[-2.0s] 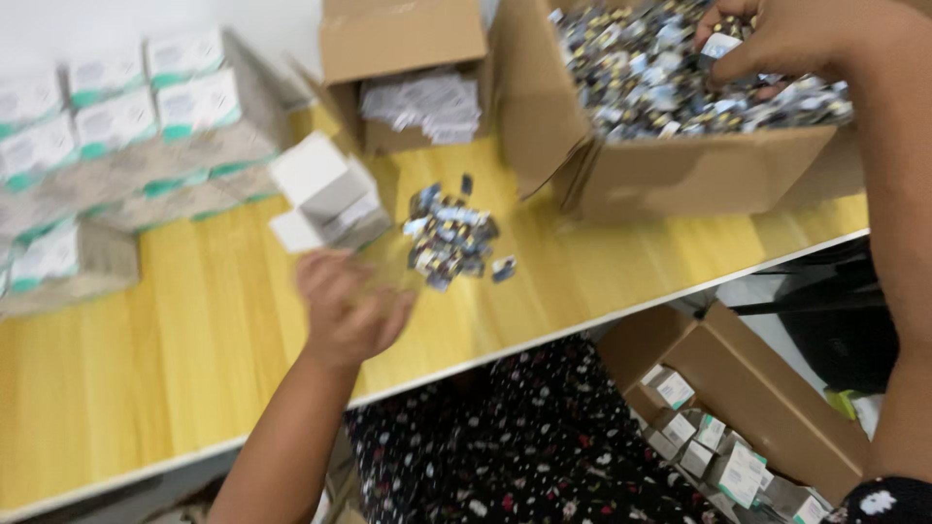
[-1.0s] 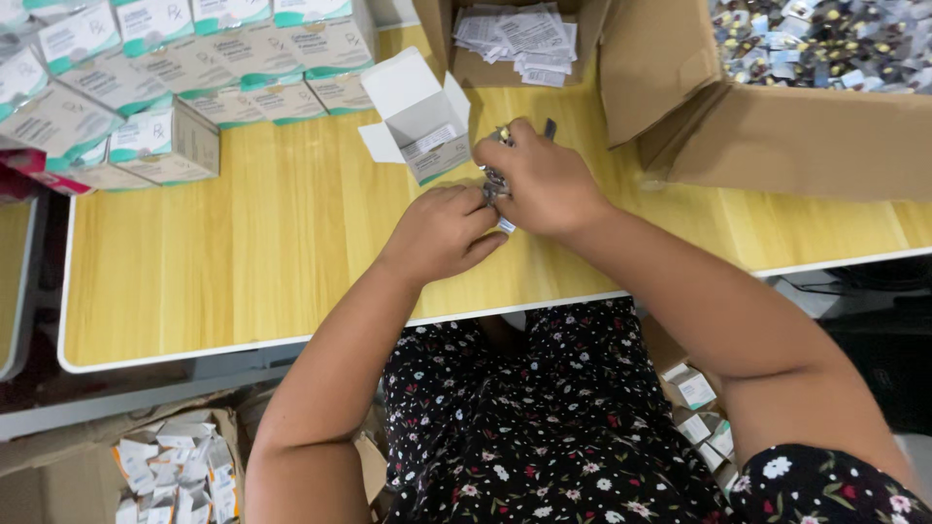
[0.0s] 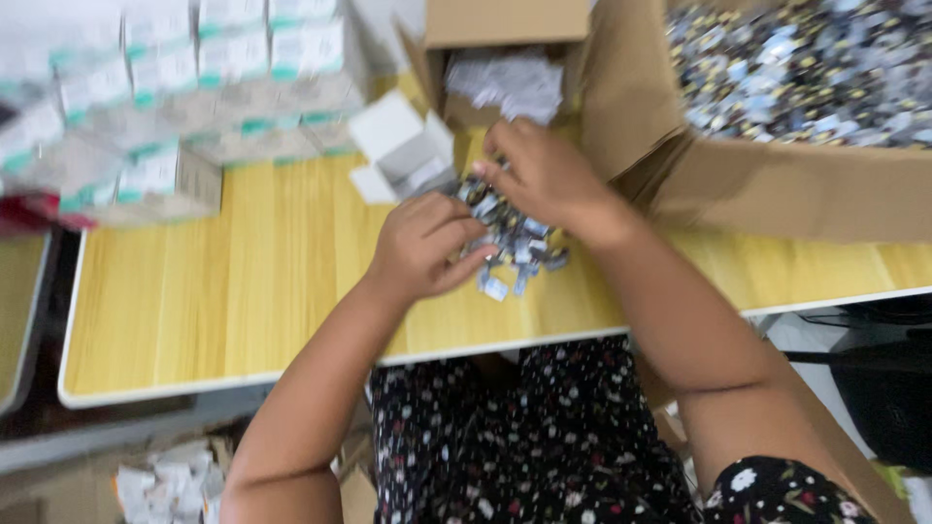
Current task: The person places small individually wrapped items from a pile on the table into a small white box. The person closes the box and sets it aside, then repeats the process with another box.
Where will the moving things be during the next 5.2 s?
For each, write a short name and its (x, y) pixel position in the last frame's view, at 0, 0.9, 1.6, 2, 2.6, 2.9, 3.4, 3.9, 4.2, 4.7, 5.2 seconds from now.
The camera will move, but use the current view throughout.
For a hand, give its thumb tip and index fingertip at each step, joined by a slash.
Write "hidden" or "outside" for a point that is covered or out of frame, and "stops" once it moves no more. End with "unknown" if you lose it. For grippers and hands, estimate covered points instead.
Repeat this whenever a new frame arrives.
handful of blister-packed capsules: hidden (748, 110) (524, 151) (471, 189) hidden hidden hidden hidden hidden hidden hidden
left hand: (502, 245)/(489, 228) (715, 123)/(734, 126) (526, 149)/(530, 141) (464, 210)/(464, 197) (465, 218)/(469, 201) (456, 229)/(472, 199) (419, 195)/(434, 180) (402, 249)/(402, 225) (409, 247)/(400, 236) (385, 180)/(378, 174) (428, 246)/(432, 220)
right hand: (477, 175)/(493, 153) (478, 173)/(484, 143) (488, 179)/(489, 153) (489, 170)/(486, 159) (487, 180)/(476, 165) (491, 169)/(476, 151) (478, 189)/(473, 173) (483, 191)/(482, 185) (461, 177)/(466, 170) (461, 109)/(456, 100) (476, 168)/(470, 159)

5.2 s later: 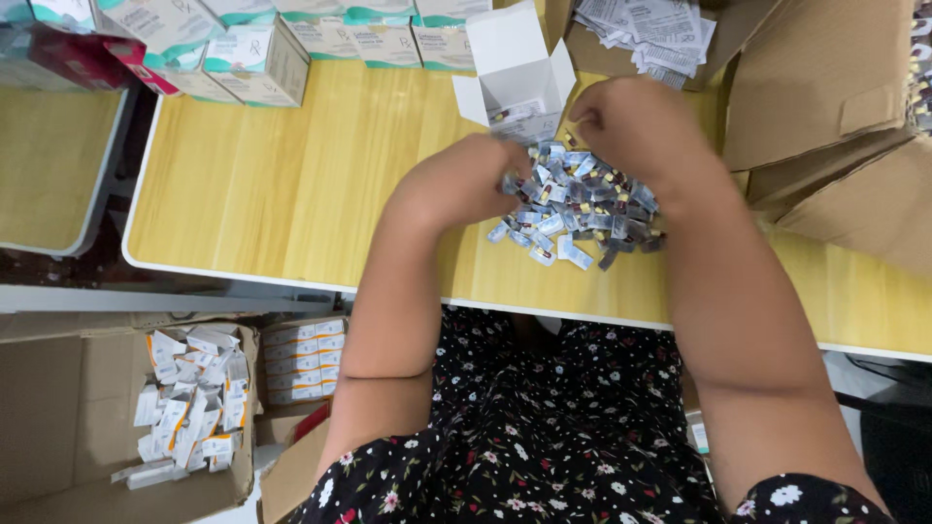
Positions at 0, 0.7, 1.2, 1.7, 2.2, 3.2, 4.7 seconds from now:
left hand: (512, 206)/(522, 179) (525, 124)/(520, 96) (513, 202)/(522, 175) (521, 201)/(528, 192) (516, 159)/(521, 145) (501, 174)/(500, 167) (503, 194)/(521, 176)
right hand: (582, 132)/(577, 120) (592, 97)/(596, 91) (556, 171)/(560, 152) (560, 92)/(587, 78) (553, 208)/(556, 176) (543, 220)/(521, 196) (546, 161)/(541, 155)

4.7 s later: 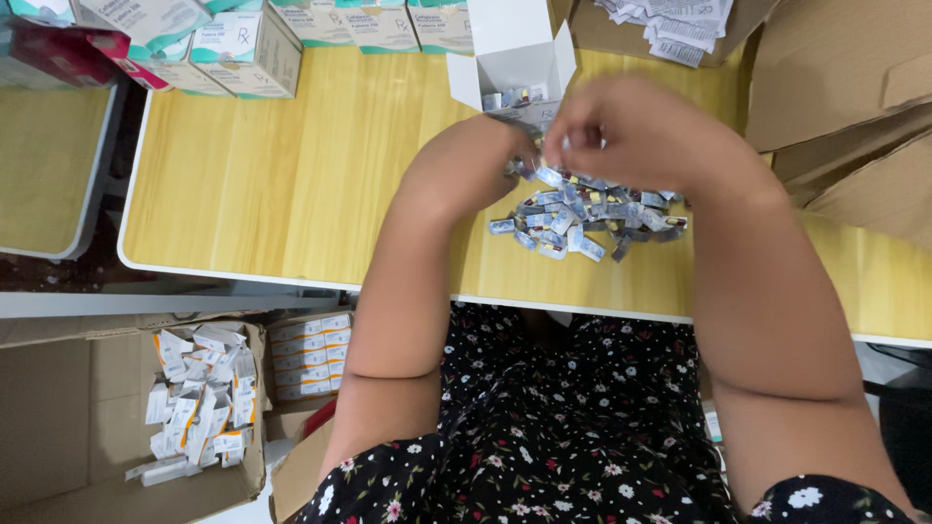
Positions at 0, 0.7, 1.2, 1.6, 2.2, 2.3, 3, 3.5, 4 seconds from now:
blister-packed capsule: (520, 166) (523, 69) hidden hidden hidden hidden hidden hidden hidden
blister-packed capsule: hidden hidden hidden hidden hidden hidden hidden (563, 156) (559, 65)
left hand: (507, 184)/(526, 164) (512, 97)/(513, 74) (489, 168)/(500, 158) (498, 174)/(496, 167) (515, 144)/(522, 135) (509, 160)/(515, 155) (525, 144)/(519, 140) (517, 138)/(519, 125) (521, 160)/(521, 150)
right hand: (552, 148)/(546, 142) (551, 182)/(552, 161) (559, 188)/(552, 169) (532, 132)/(546, 115) (551, 178)/(539, 171) (552, 178)/(543, 175) (591, 56)/(592, 47) (568, 168)/(567, 152) (552, 91)/(551, 63)

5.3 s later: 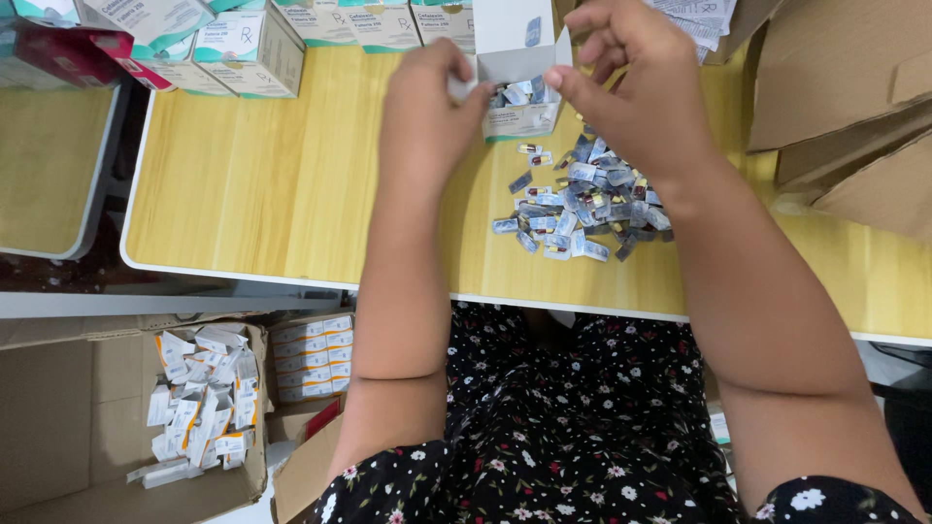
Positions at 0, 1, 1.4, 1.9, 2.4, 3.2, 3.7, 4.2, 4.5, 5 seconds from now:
small white medicine box: (518, 87) (541, 77) (541, 77) (541, 77) (549, 82) (542, 84) (557, 93) (563, 61) (565, 80) (561, 86)
left hand: (489, 84)/(462, 72) (507, 169)/(521, 141) (512, 167)/(516, 160) (519, 52)/(519, 21) (523, 28)/(539, 6) (517, 94)/(493, 63) (520, 109)/(514, 66) (539, 70)/(518, 15) (544, 59)/(518, 3) (547, 203)/(561, 169)
right hand: (556, 76)/(576, 35) (596, 134)/(596, 112) (599, 149)/(592, 140) (608, 24)/(616, 15) (606, 36)/(609, 31) (620, 90)/(600, 29) (595, 96)/(589, 34) (594, 75)/(587, 7) (641, 37)/(632, 2) (629, 175)/(623, 120)

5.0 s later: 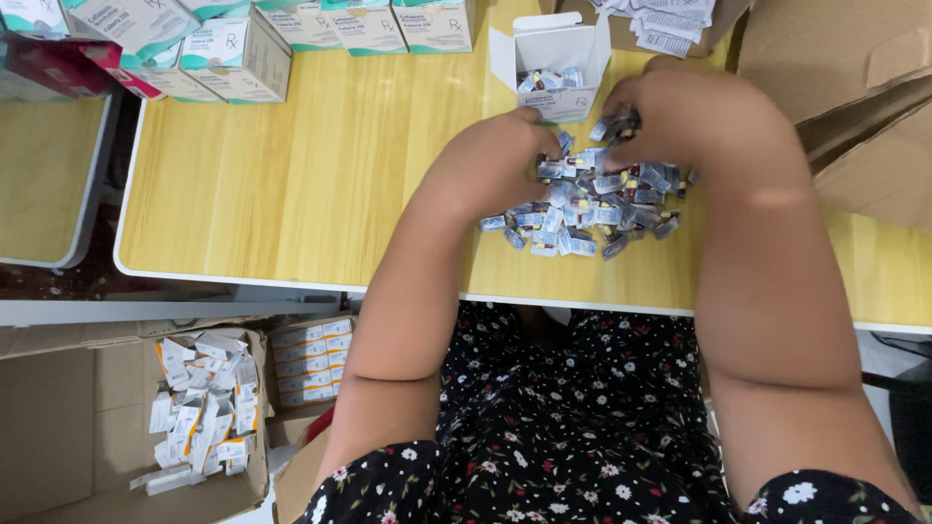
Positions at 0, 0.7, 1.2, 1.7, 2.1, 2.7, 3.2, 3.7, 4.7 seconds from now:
blister-packed capsule: hidden hidden hidden hidden (560, 166) (572, 80) (584, 67) hidden hidden
left hand: (539, 195)/(552, 160) (541, 174)/(554, 158) (527, 101)/(530, 86) (516, 177)/(516, 153) (511, 172)/(509, 154) (528, 123)/(524, 104) (520, 125)/(527, 114) (512, 155)/(512, 145) (531, 67)/(523, 60)
right hand: (620, 165)/(613, 111) (571, 88)/(584, 72) (579, 182)/(554, 140) (573, 147)/(562, 134) (577, 175)/(566, 164) (580, 85)/(576, 56) (574, 83)/(584, 64) (562, 151)/(568, 141) (568, 159)/(563, 139)

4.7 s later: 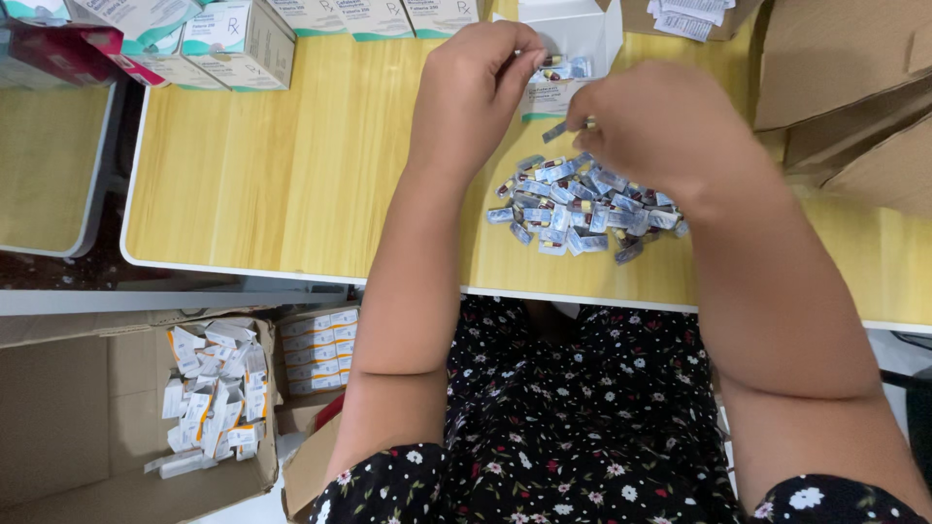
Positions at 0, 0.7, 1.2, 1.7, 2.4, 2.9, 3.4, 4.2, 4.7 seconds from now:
blister-packed capsule: hidden hidden hidden hidden hidden (636, 117) (602, 111) hidden hidden
left hand: (543, 50)/(536, 41) (533, 39)/(525, 7) (517, 168)/(520, 155) (525, 143)/(528, 139) (550, 171)/(557, 153) (535, 178)/(541, 159) (537, 169)/(546, 159) (543, 150)/(562, 122) (542, 182)/(538, 154)
right hand: (581, 147)/(577, 126) (562, 134)/(569, 127) (615, 141)/(608, 117) (599, 151)/(611, 145) (694, 30)/(695, 28) (654, 140)/(634, 107) (600, 124)/(591, 97) (650, 135)/(646, 111) (623, 79)/(628, 71)

